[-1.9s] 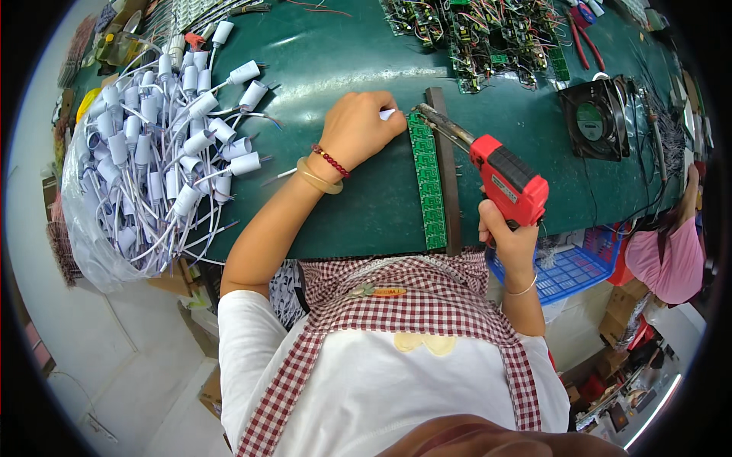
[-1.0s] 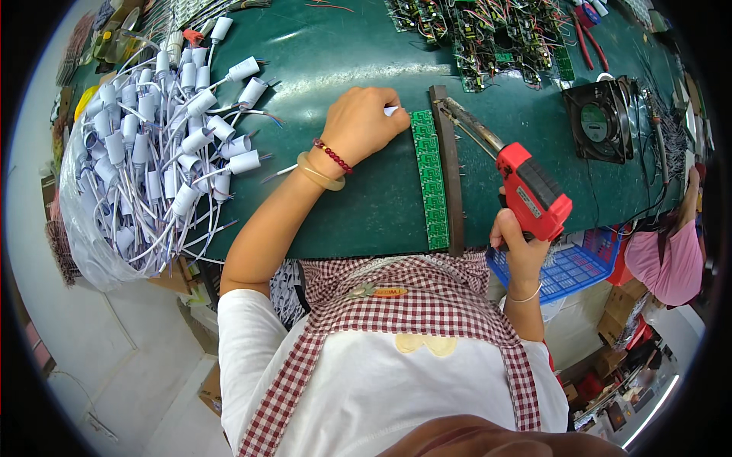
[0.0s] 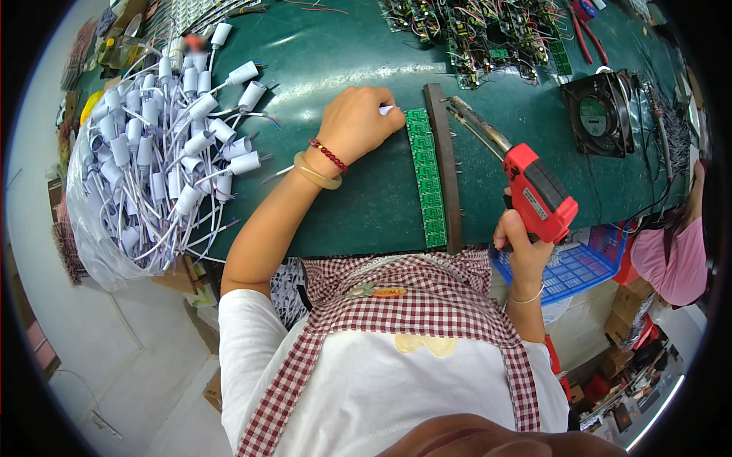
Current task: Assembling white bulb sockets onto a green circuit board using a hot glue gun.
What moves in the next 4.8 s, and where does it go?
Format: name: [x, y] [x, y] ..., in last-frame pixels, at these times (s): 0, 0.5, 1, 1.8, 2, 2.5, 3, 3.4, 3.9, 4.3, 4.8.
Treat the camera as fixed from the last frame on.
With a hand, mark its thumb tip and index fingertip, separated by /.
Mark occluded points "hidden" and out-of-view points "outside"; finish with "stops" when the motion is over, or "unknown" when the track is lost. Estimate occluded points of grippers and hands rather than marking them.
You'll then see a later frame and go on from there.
red soldering gun: [534, 189] [538, 190] [562, 194] [571, 197] [571, 201] [562, 198] [539, 202] [515, 200] [507, 202] [508, 205] [511, 207]
white bulb socket with wire: [384, 112] [383, 112] [409, 96] [400, 88] stops
white bulb socket with wire: [252, 96] [252, 96] [252, 96] [345, 129] [349, 139] [376, 128] [395, 134] [386, 125] stops
right hand: [503, 212]/[507, 212] [513, 212]/[515, 190] [534, 211]/[537, 190] [542, 215]/[544, 191] [542, 219]/[544, 195] [531, 219]/[533, 194] [512, 225]/[514, 201] [491, 225]/[494, 203] [484, 228]/[487, 216] [478, 232]/[485, 219] [486, 232]/[490, 212]

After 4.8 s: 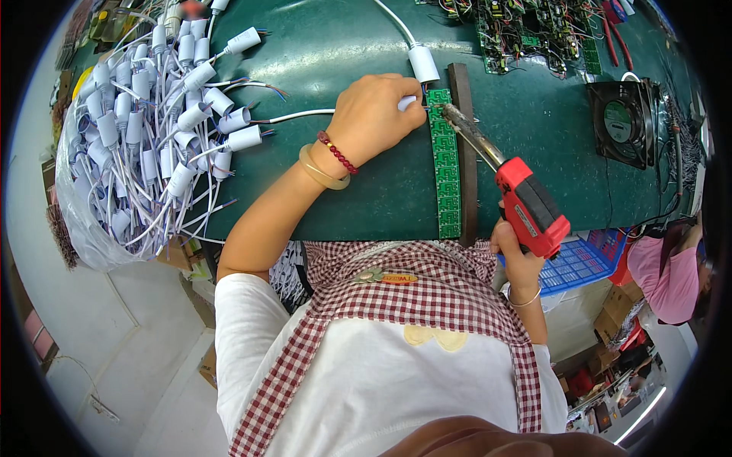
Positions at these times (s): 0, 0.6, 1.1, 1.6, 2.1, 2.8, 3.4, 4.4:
red soldering gun: [526, 201] [526, 201] [549, 205] [521, 195] [532, 192] [531, 187] [537, 190] [540, 189]
white bulb socket with wire: [406, 103] [409, 102] [408, 102] [401, 106] [399, 100] [387, 97] stops
left hand: [416, 104]/[412, 100] [416, 105]/[411, 100] [413, 103]/[409, 99] [407, 108]/[401, 105] [404, 102]/[401, 99] [392, 98]/[388, 96] stops
right hand: [499, 223]/[505, 204] [495, 225]/[501, 202] [515, 221]/[520, 196] [489, 221]/[501, 210] [511, 213]/[510, 220] [510, 212]/[509, 209] [516, 215]/[514, 211] [521, 211]/[511, 219]

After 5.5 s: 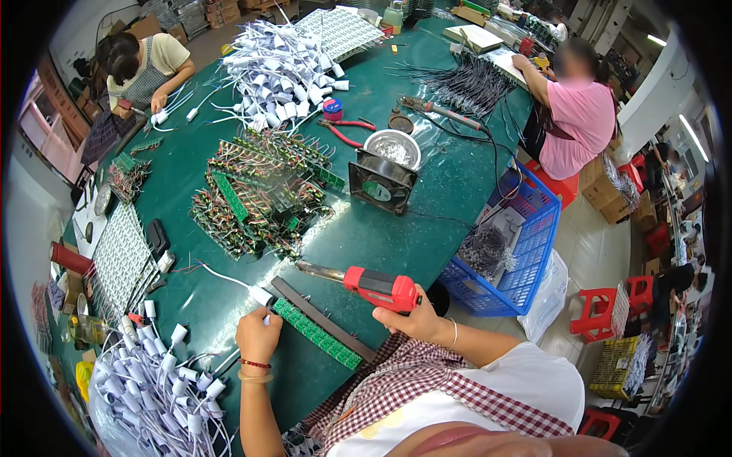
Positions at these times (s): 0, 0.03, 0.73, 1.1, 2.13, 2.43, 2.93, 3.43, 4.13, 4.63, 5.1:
red soldering gun: [375, 287] [373, 288] [402, 266] [399, 267] [392, 267] [361, 279] [336, 297] [324, 303] [332, 303] [329, 303] [315, 308]
white bulb socket with wire: [267, 320] [266, 322] [270, 326] [265, 318] [268, 299] stops
white bulb socket with wire: [178, 334] [178, 334] [178, 334] [178, 334] [209, 310] [306, 331] [307, 341] [309, 350] [305, 357] stops
left hand: [271, 317]/[270, 320] [271, 317]/[270, 321] [272, 322]/[270, 323] [264, 328]/[267, 310] [222, 314]/[206, 301] [312, 331]/[315, 328] [331, 342]/[326, 345] [322, 341]/[322, 342] [316, 344]/[313, 345] [320, 345]/[317, 346] [321, 348]/[318, 348]
right hand: [372, 312]/[378, 316] [372, 313]/[378, 317] [393, 295]/[385, 280] [390, 296]/[383, 282] [386, 298]/[379, 282] [351, 324]/[346, 291] [333, 331]/[332, 311] [327, 337]/[325, 317] [328, 342]/[324, 325] [328, 339]/[326, 320] [322, 339]/[317, 309]

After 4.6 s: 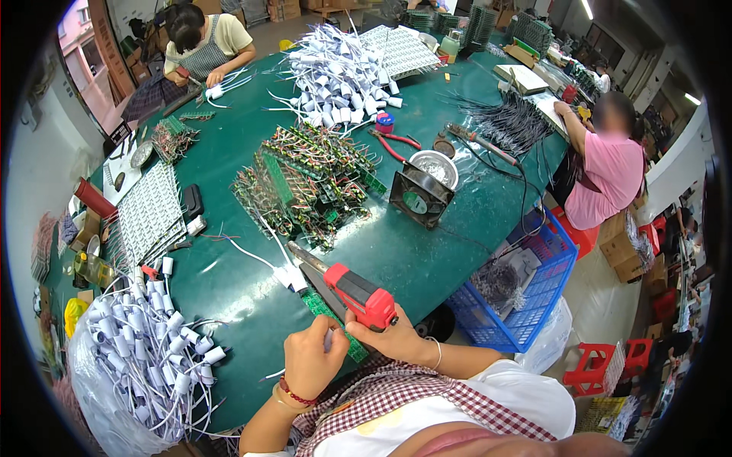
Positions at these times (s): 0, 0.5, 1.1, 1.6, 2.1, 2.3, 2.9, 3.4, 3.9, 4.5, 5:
red soldering gun: [357, 294] [343, 295] [343, 296] [328, 293] [324, 299] [326, 298] [427, 283] [423, 306] [413, 312] [413, 312] [407, 316]
white bulb socket with wire: [328, 339] [327, 342] [329, 337] [331, 338] [318, 344] [320, 346] [297, 314] [294, 311] stops
left hand: [338, 331]/[335, 332] [338, 335]/[334, 334] [330, 328]/[328, 330] [327, 327]/[326, 331] [320, 334]/[318, 337] [322, 338]/[319, 340] [307, 309]/[303, 306] [305, 307]/[303, 307] stops
right hand: [348, 328]/[349, 309] [343, 325]/[345, 297] [342, 325]/[346, 298] [339, 327]/[337, 296] [332, 329]/[332, 299] [330, 328]/[333, 299] [404, 312]/[407, 304] [413, 331]/[406, 315] [402, 341]/[401, 330] [406, 338]/[401, 322] [398, 342]/[399, 333]

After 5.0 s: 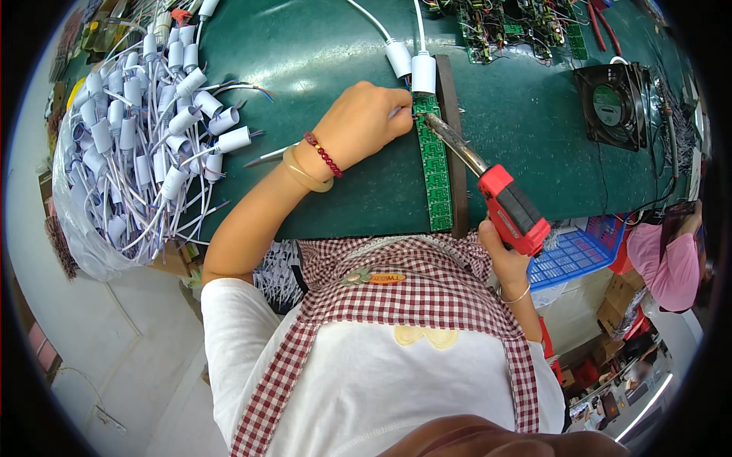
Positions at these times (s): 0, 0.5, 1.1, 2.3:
red soldering gun: [507, 205] [513, 209] [509, 210] [535, 210]
right hand: [478, 226]/[485, 215] [486, 227]/[493, 210] [478, 230]/[484, 219] [503, 224]/[510, 202]

